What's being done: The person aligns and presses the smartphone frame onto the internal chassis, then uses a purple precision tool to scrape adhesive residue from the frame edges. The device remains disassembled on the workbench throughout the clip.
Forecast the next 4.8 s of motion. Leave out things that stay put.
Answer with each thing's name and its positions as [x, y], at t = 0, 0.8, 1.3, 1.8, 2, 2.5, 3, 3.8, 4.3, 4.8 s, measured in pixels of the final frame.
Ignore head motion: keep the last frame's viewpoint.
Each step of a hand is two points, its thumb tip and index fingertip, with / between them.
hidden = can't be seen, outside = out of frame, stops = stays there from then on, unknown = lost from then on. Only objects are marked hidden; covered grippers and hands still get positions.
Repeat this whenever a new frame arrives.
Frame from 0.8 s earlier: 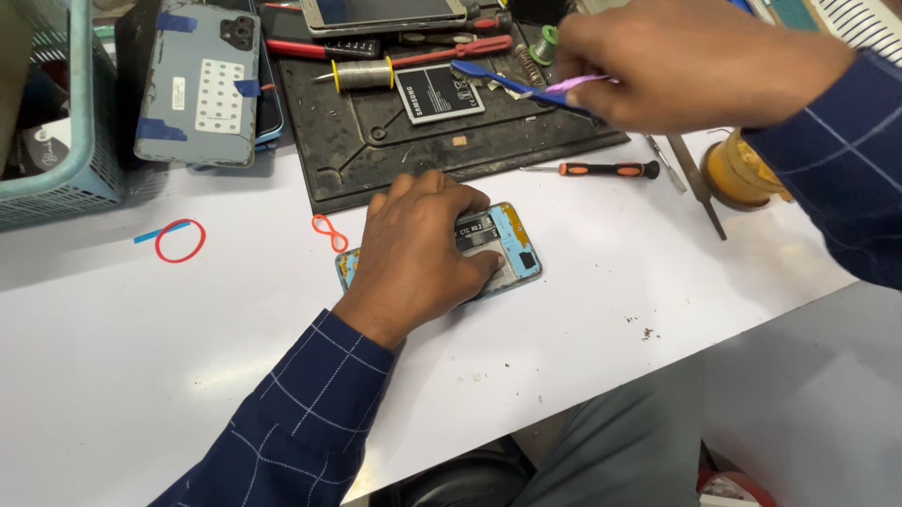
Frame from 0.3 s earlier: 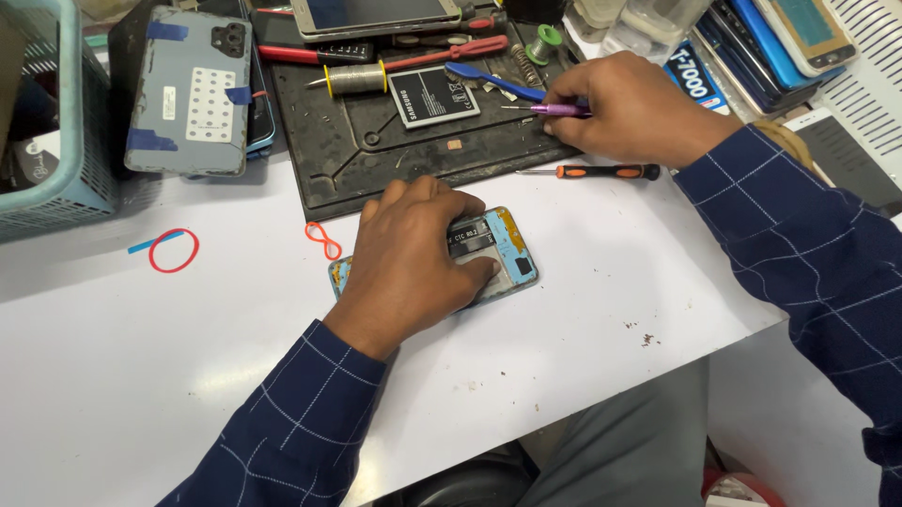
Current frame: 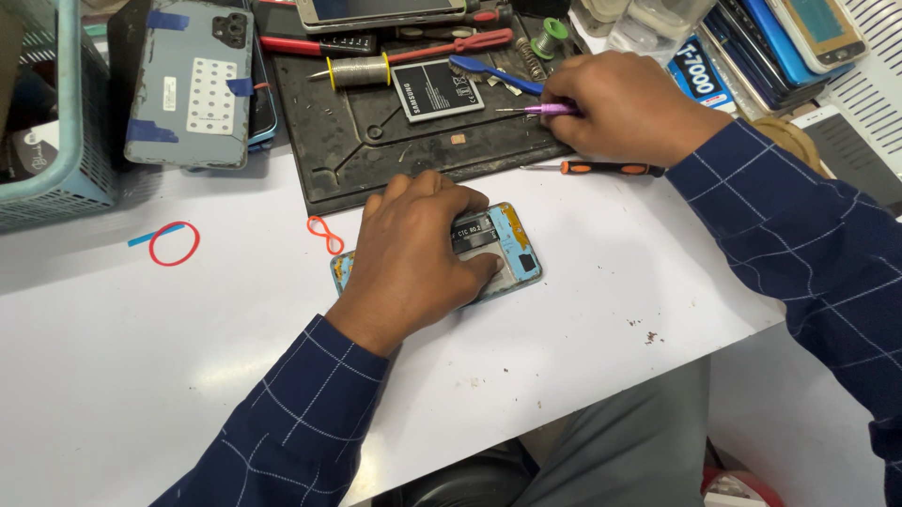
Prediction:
purple precision screwdriver: [555, 108] [536, 184] [535, 185] [536, 182] [535, 184] [533, 180] [573, 173] [557, 183] [521, 200] [518, 199]
right hand: [556, 122]/[557, 105] [516, 204]/[516, 197] [514, 210]/[522, 203] [511, 206]/[509, 199] [509, 207]/[512, 202] [516, 199]/[515, 175] [582, 189]/[574, 171] [562, 198]/[558, 181] [565, 182]/[579, 174] [548, 181]/[576, 171]

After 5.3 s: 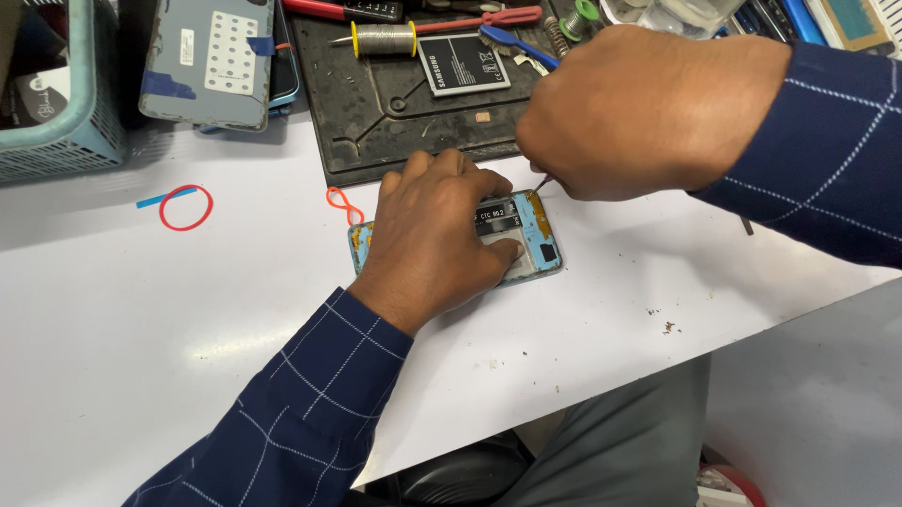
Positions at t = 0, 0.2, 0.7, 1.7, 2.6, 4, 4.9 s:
purple precision screwdriver: [547, 179] [549, 175] [547, 178] [546, 181] [547, 181] hidden [586, 53]
right hand: [584, 160]/[607, 154] [581, 162]/[577, 144] [586, 164]/[570, 146] [590, 164]/[591, 154] [591, 162]/[592, 154] [578, 170]/[582, 162] [595, 77]/[599, 52]

